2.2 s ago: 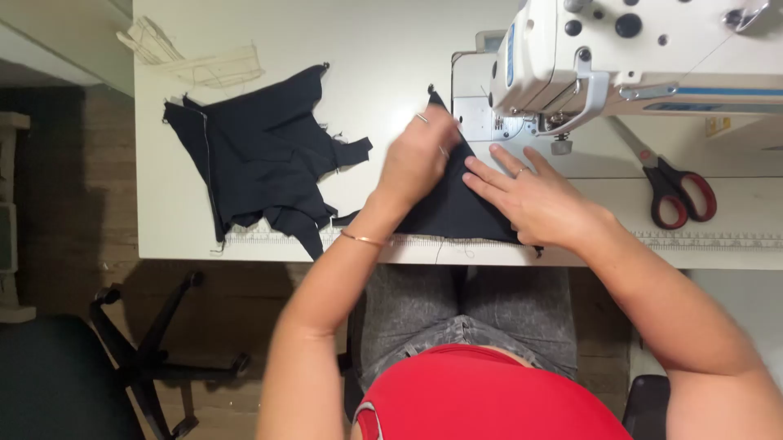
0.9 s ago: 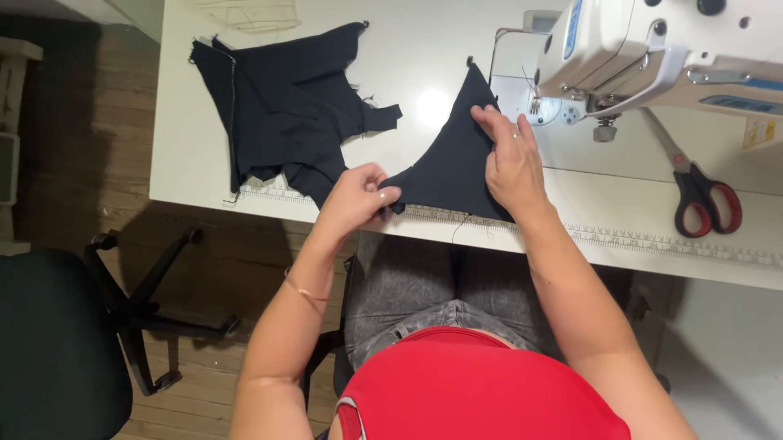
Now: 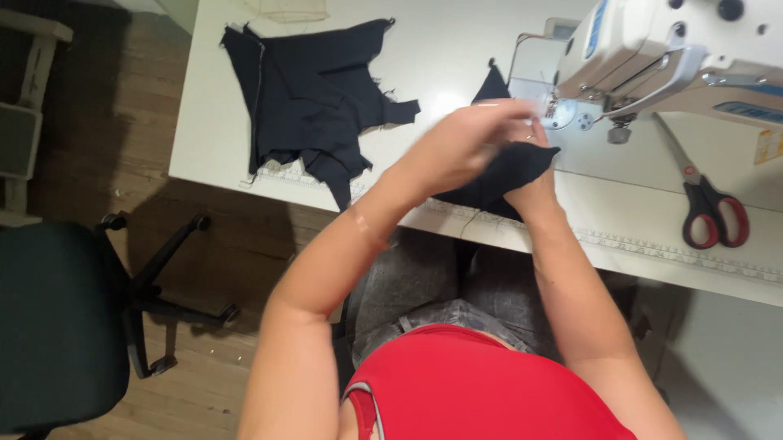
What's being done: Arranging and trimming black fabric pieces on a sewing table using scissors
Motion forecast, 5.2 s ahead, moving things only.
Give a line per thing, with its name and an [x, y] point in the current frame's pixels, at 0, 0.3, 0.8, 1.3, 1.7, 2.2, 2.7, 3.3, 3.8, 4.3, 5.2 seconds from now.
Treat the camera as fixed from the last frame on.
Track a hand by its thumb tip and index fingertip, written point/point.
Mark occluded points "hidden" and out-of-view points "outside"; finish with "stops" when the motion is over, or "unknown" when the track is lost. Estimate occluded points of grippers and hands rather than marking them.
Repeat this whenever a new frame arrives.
black triangular fabric piece: [499, 171] [487, 161] [494, 166] [491, 165] [492, 166] [487, 164] [480, 164] [500, 166] [463, 139] [458, 161] [476, 130]
left hand: [507, 140]/[529, 121] [418, 185]/[408, 180] [445, 185]/[449, 159] [440, 309]/[425, 309] [482, 281]/[497, 229] [473, 298]/[486, 277] [421, 216]/[429, 187] [506, 183]/[499, 139] [522, 161]/[524, 147] [406, 176]/[397, 166] [407, 207]/[404, 173]
right hand: [498, 147]/[480, 119] [491, 137]/[497, 104] [505, 126]/[517, 102] [501, 122]/[514, 102] [497, 134]/[515, 106] [496, 139]/[507, 104] [479, 152]/[494, 113] [476, 164]/[489, 122] [466, 164]/[477, 124] [457, 164]/[474, 123] [439, 193]/[445, 146]

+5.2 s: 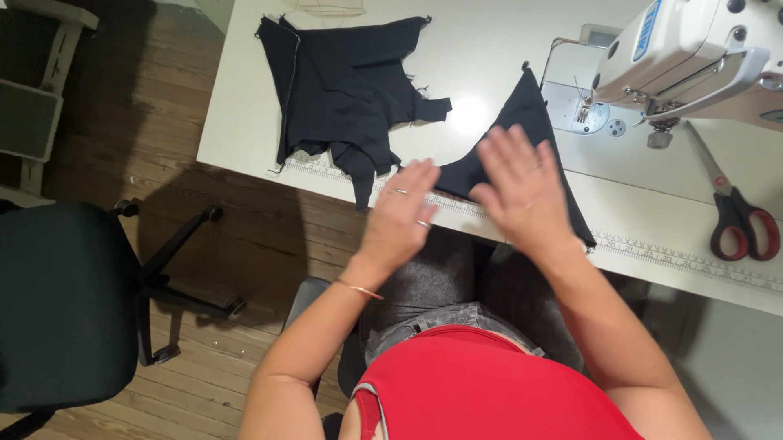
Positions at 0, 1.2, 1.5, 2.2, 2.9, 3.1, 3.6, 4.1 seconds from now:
black triangular fabric piece: [514, 128] [522, 142] [520, 145] [522, 147] [520, 167] [535, 166] [514, 153] outside
stack of black fabric pieces: [345, 95] [345, 95] [345, 95] [345, 95] [345, 95] [345, 95] [346, 89] [322, 118]
left hand: [438, 201]/[440, 167] [408, 177]/[403, 180] [417, 193]/[415, 196] [401, 170]/[393, 171] [467, 152]/[490, 135] [545, 132]/[548, 89] [422, 72]/[410, 22] [376, 143]/[362, 97]
right hand: [471, 189]/[481, 143] [450, 220]/[457, 170] [450, 220]/[457, 170] [450, 220]/[454, 170] [602, 208]/[614, 177] [492, 232]/[518, 183] [519, 214]/[537, 169] [419, 2]/outside

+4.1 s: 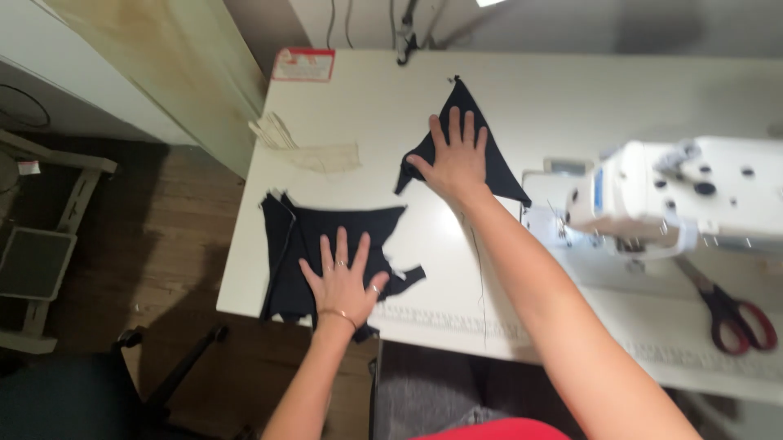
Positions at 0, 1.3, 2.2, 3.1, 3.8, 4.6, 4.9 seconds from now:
black triangular fabric piece: [462, 147] [416, 142] [416, 142] [416, 142] [416, 142] [416, 142] [408, 126]
stack of black fabric pieces: [333, 259] [392, 290] stops
red and black scissors: [717, 299] [717, 299] [532, 277] [454, 210] [729, 304] [724, 321] [729, 288]
cream fabric strips: [303, 153] [303, 153] [303, 153] [303, 153] [303, 153] [335, 66] [298, 104]
left hand: [385, 275]/[368, 235] [436, 188]/[428, 159] [426, 170]/[423, 175] [329, 175]/[336, 170] [183, 135]/[190, 132] [317, 98]/[335, 72] [435, 171]/[433, 137]
right hand: [408, 157]/[434, 120] [662, 306]/[655, 298] [554, 300]/[527, 279] [477, 226]/[456, 211] [734, 326]/[742, 303] [710, 335]/[733, 315] [722, 291]/[729, 279]

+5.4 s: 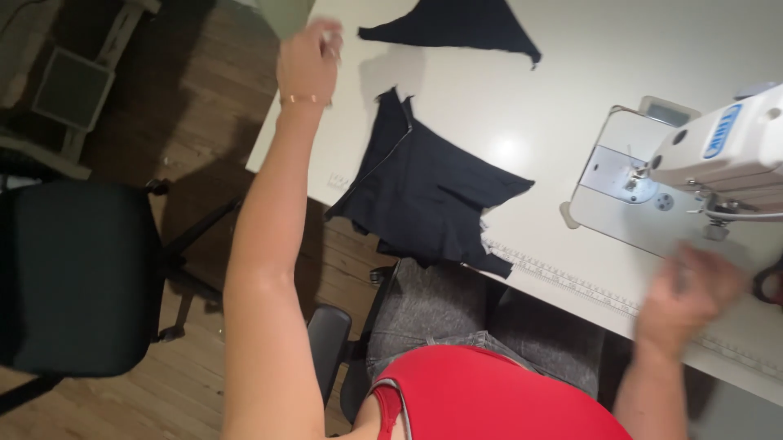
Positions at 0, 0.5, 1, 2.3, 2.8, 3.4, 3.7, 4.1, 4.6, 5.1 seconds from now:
stack of black fabric pieces: [422, 196] [422, 196] [422, 196] [364, 119] [354, 125] stops
black fabric piece with open seam: hidden [387, 152] [385, 78] [506, 187] [564, 215] [565, 206] [561, 209] [558, 203] [555, 217] [550, 218]
left hand: [330, 39]/[342, 33] [381, 174]/[373, 163] [438, 97]/[452, 91] [390, 139]/[389, 113] [486, 225]/[501, 209] [545, 231]/[537, 206] [524, 213]/[518, 212] [509, 228]/[529, 204] [518, 219]/[515, 217] [517, 204]/[519, 197]
right hand: [678, 259]/[683, 246] [438, 223]/[446, 185] [522, 201]/[482, 180] [462, 280]/[464, 242] [603, 286]/[600, 286] [584, 224]/[573, 221] [568, 221]/[564, 218] [551, 211]/[554, 218] [534, 199]/[538, 196] [540, 191]/[543, 196]

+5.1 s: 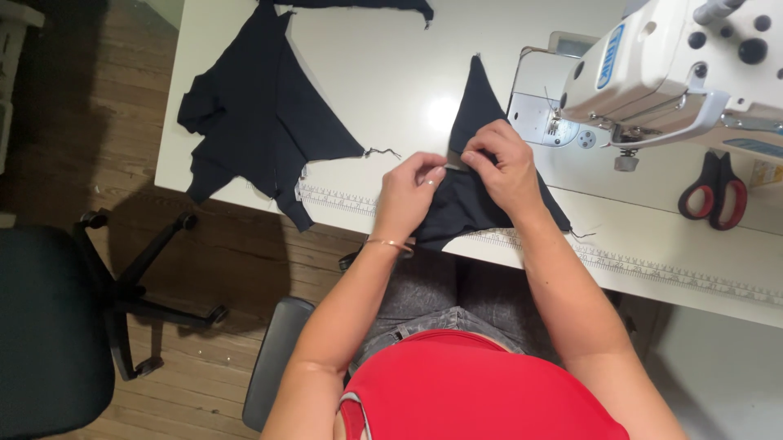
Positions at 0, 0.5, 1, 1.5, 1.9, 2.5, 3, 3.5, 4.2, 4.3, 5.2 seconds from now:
black fabric piece with open seam: [477, 177] [477, 176] [485, 163] [485, 169] [484, 171] [480, 178] [477, 181] stops
left hand: [443, 169]/[445, 160] [455, 153]/[459, 157] [431, 172]/[446, 154] [446, 186]/[459, 163] [454, 173]/[465, 161] [478, 146]/[477, 139] [475, 147]/[472, 142] [477, 147]/[474, 138] [476, 153]/[488, 121] [478, 152]/[489, 123] [450, 143]/[454, 146]
right hand: [462, 151]/[466, 155] [461, 149]/[468, 148] [502, 130]/[500, 132] [505, 130]/[505, 130] [504, 130]/[505, 129] [489, 143]/[487, 141] [485, 143]/[482, 147] [485, 145]/[481, 149] [485, 145]/[482, 151] [485, 145]/[482, 151] [487, 180]/[514, 166]

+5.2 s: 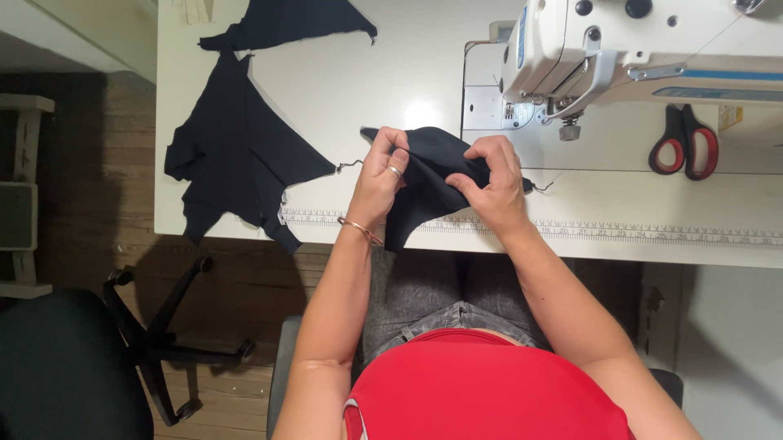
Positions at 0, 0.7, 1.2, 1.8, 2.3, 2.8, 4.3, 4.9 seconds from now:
black fabric piece with open seam: [431, 177] [434, 178] [430, 171] [449, 201] [485, 229] [495, 230] [511, 220] [492, 209]
left hand: [403, 147]/[408, 149] [402, 139]/[406, 141] [403, 142]/[405, 147] [414, 155]/[408, 153] [449, 166]/[458, 145] [473, 177]/[475, 146] [486, 181]/[488, 172] [461, 170]/[456, 173]
right hand: [447, 174]/[469, 156] [446, 166]/[460, 144] [446, 162]/[456, 146] [478, 177]/[487, 176] [518, 217]/[488, 196] [525, 225]/[507, 190] [532, 223]/[530, 178] [507, 201]/[518, 188]

